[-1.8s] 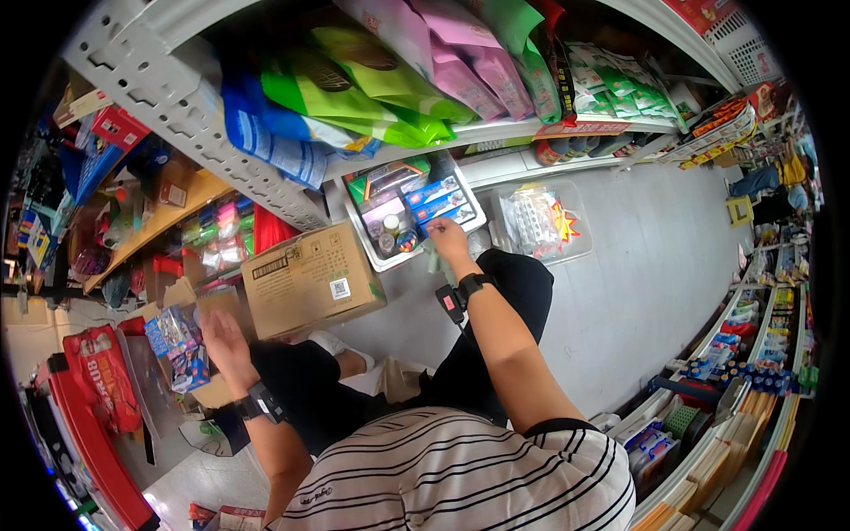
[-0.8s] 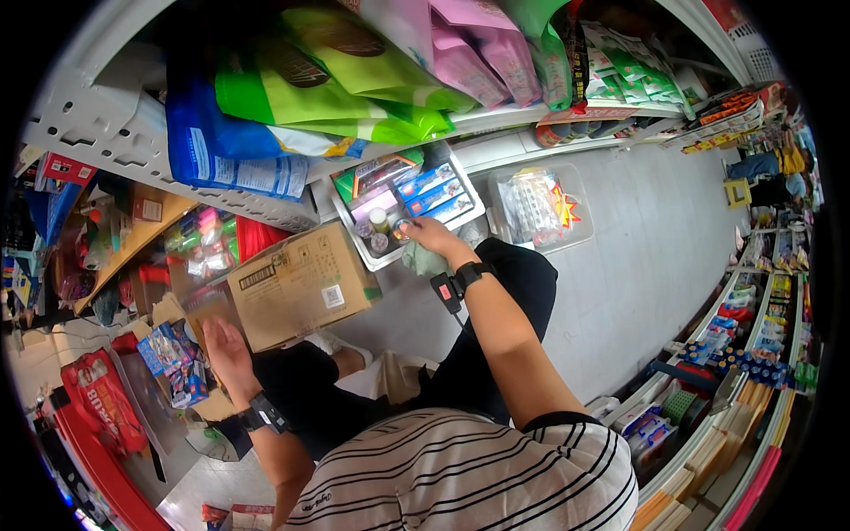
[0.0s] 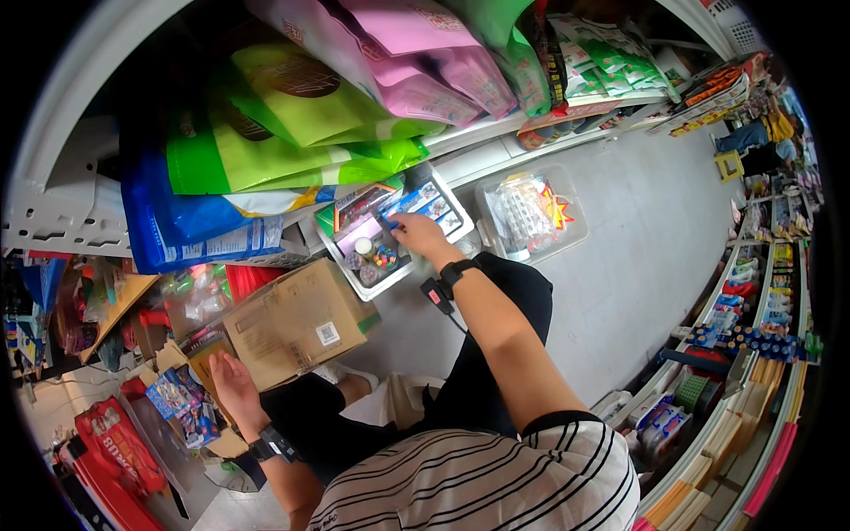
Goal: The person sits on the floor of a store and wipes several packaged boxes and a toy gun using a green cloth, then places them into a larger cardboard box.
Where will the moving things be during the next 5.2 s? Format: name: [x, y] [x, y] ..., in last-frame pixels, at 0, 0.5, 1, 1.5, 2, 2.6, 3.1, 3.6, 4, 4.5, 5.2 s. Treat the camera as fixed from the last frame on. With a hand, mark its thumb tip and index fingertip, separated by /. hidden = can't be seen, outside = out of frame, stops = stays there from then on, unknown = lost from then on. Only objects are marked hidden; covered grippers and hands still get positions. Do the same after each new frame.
green cloth: hidden hidden hidden hidden hidden [410, 365] [354, 315] [375, 328] [407, 283] [430, 350] [329, 364]
blue building-block box: [410, 202] [415, 200] [405, 205] [396, 208] [404, 202] [342, 316] [347, 365] [361, 384] [375, 362] [375, 350] [347, 387]
left hand: [216, 364]/[212, 353] [219, 367]/[216, 355] [218, 359]/[218, 348] [217, 364]/[217, 353] [223, 356]/[220, 340] [305, 341]/[313, 314] [334, 375]/[312, 340] [361, 399]/[334, 357] [362, 407]/[331, 363] [337, 403]/[281, 357] [340, 380]/[321, 344]
right hand: [394, 235]/[391, 222] [382, 243]/[382, 216] [394, 230]/[422, 187] [385, 233]/[417, 187] [392, 222]/[422, 186] [389, 341]/[415, 295] [370, 336]/[364, 296] [376, 331]/[378, 316] [422, 289]/[412, 281] [423, 320]/[404, 279] [342, 395]/[324, 358]

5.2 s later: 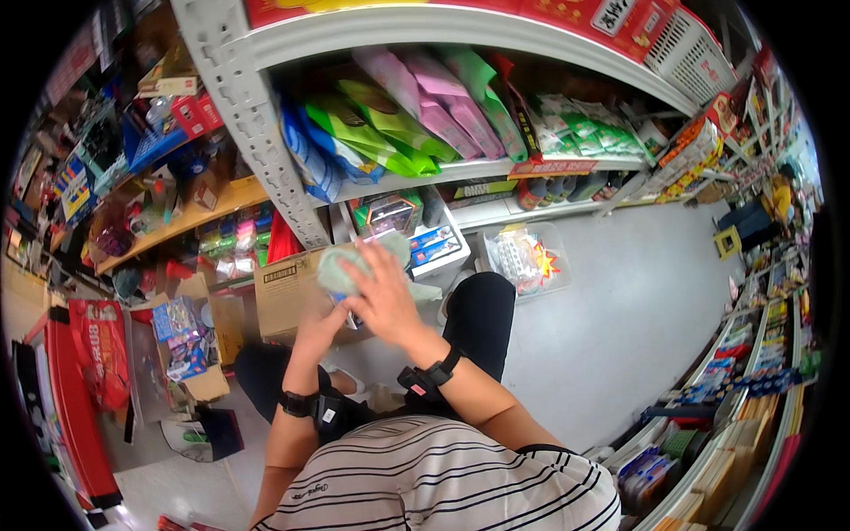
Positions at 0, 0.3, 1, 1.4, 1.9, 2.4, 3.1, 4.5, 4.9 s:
green cloth: [348, 267] [348, 265] [392, 284] [389, 289] [397, 292] [405, 298] hidden hidden [331, 291]
blue building-block box: [351, 305] [346, 297] [203, 299] [180, 357] [183, 358] [182, 358] [179, 338] [184, 354] [184, 354]
blue building-block box: [430, 239] [430, 239] [430, 239] [430, 239] [430, 239] [430, 239] [427, 242] [368, 275] [358, 279]
left hand: [346, 303]/[339, 277] [358, 309]/[349, 285] [223, 316]/[217, 311] [195, 351]/[192, 354] [196, 351]/[199, 357] [201, 350]/[188, 353] [193, 327]/[193, 326] [362, 299]/[354, 268] [346, 297]/[338, 273]
right hand: [347, 298]/[346, 261] [350, 283]/[353, 264] [390, 266]/[393, 250] [387, 278]/[390, 261] [394, 281]/[396, 264] [400, 272]/[409, 277] [426, 255]/[424, 249] [383, 286]/[375, 263] [341, 303]/[333, 283]

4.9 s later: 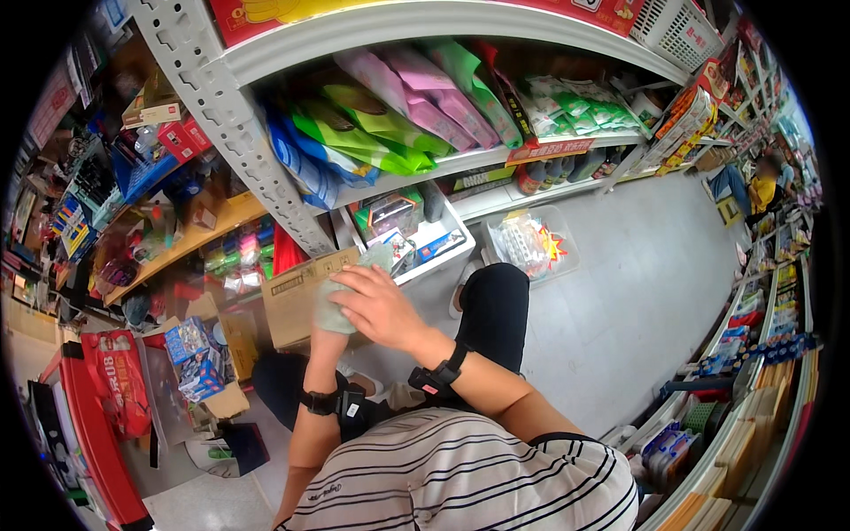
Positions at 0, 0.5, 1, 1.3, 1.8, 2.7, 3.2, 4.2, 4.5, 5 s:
green cloth: [339, 300] [384, 262] [354, 279] [383, 238] [392, 251] [354, 252] [387, 295] [389, 307] [391, 308] [434, 290]
blue building-block box: [364, 284] [351, 291] [360, 253] [357, 285] [360, 250] [350, 307] [298, 280] [191, 365] stops
left hand: [355, 303]/[345, 280] [352, 316]/[338, 287] [324, 290]/[326, 277] [320, 299]/[324, 285] [314, 291]/[316, 274] [328, 302]/[333, 284] [279, 294]/[290, 277] [200, 367]/[204, 374] [200, 370]/[204, 369] [211, 365]/[211, 367]
right hand: [350, 310]/[340, 292] [398, 254]/[389, 244] [340, 316]/[325, 290] [392, 243]/[392, 225] [375, 275]/[386, 244] [362, 265]/[362, 240] [380, 273]/[372, 273] [383, 292]/[381, 288] [385, 293]/[383, 289] [429, 266]/[430, 260]

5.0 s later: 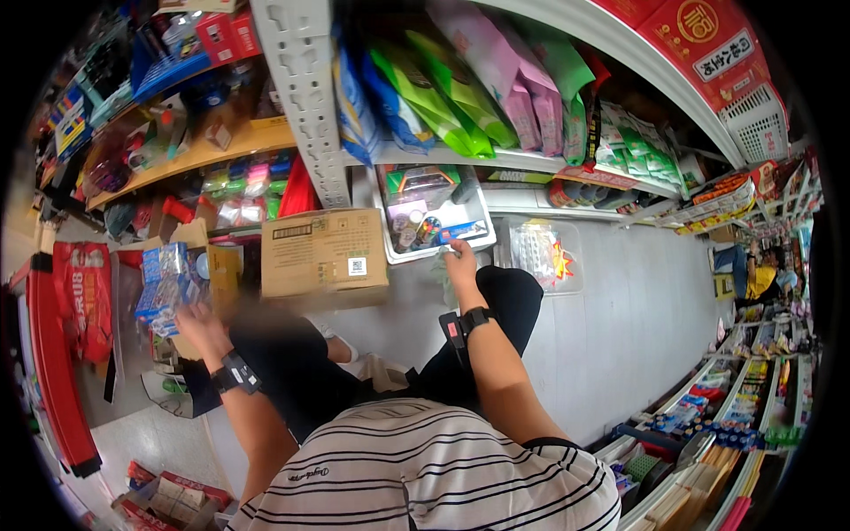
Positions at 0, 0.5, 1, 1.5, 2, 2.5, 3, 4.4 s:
green cloth: [442, 276] hidden hidden hidden [374, 265] [406, 233] [415, 288] [400, 245]
blue building-block box: [460, 232] [463, 232] [462, 232] [426, 241] [380, 243] [367, 269] [367, 262] [368, 284]
left hand: [188, 302]/[187, 304] [185, 281]/[177, 280] [200, 267]/[193, 258] [348, 264]/[346, 230] [352, 261]/[355, 244] [340, 267]/[339, 242] [312, 254]/[332, 243] [345, 300]/[346, 270]
right hand: [444, 250]/[446, 245] [453, 242]/[449, 230] [453, 231]/[451, 228] [448, 253]/[443, 229] [380, 282]/[386, 244] [416, 238]/[422, 213] [428, 230]/[400, 230] [401, 249]/[391, 246]

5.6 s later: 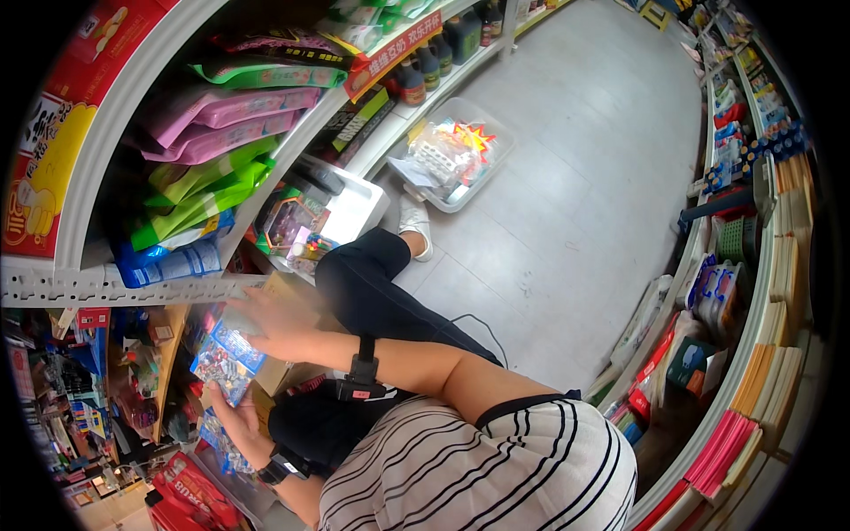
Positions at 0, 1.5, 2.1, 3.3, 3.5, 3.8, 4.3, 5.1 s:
green cloth: [243, 319] [254, 295] [334, 279] [323, 303] [334, 296] [349, 277] [354, 198] [385, 206]
blue building-block box: [230, 357] [249, 348] [216, 389] [232, 424] stops
left hand: [211, 384]/[215, 367] [239, 381]/[243, 362] [233, 406]/[236, 396] [252, 433]/[252, 417] [256, 432]/[252, 419] [256, 428]/[251, 415] [242, 416]/[239, 407] [240, 407]/[239, 398]
right hand: [251, 341]/[232, 300] [255, 311]/[251, 293] [320, 267]/[311, 255] [312, 300]/[308, 293] [316, 296]/[312, 289] [324, 259]/[333, 261] [342, 190]/[346, 177] [332, 182]/[345, 169]

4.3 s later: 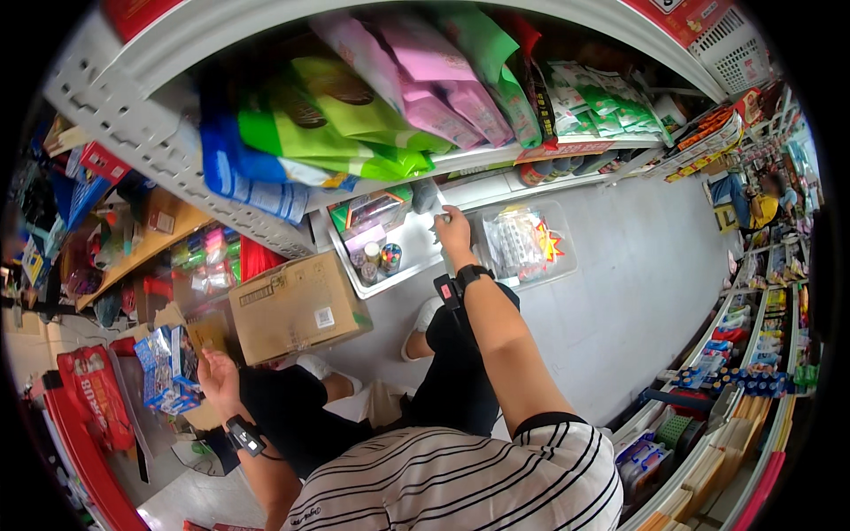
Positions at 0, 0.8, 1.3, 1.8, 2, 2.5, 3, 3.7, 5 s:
green cloth: [440, 231] [472, 266] [495, 293] [415, 362] [406, 354] [406, 350] [302, 339] [286, 305] [357, 366]
gray and orange toy gun package: [424, 196] [427, 203] [457, 248] [327, 343] [313, 343] [307, 346] [335, 320] [322, 362] [284, 333]
left hand: [199, 359]/[201, 348] [205, 353]/[208, 342] [248, 328]/[256, 315] [283, 339]/[295, 312] [278, 344]/[283, 320] [272, 346]/[271, 323] [290, 343]/[281, 319] [294, 351]/[285, 327] [243, 341]/[242, 320]
right hand: [435, 217]/[444, 207] [428, 200]/[445, 198] [494, 261]/[499, 256] [400, 326]/[392, 314] [386, 320]/[384, 307] [392, 314]/[392, 304] [290, 374]/[260, 348] [298, 325]/[284, 289] [340, 333]/[329, 311]

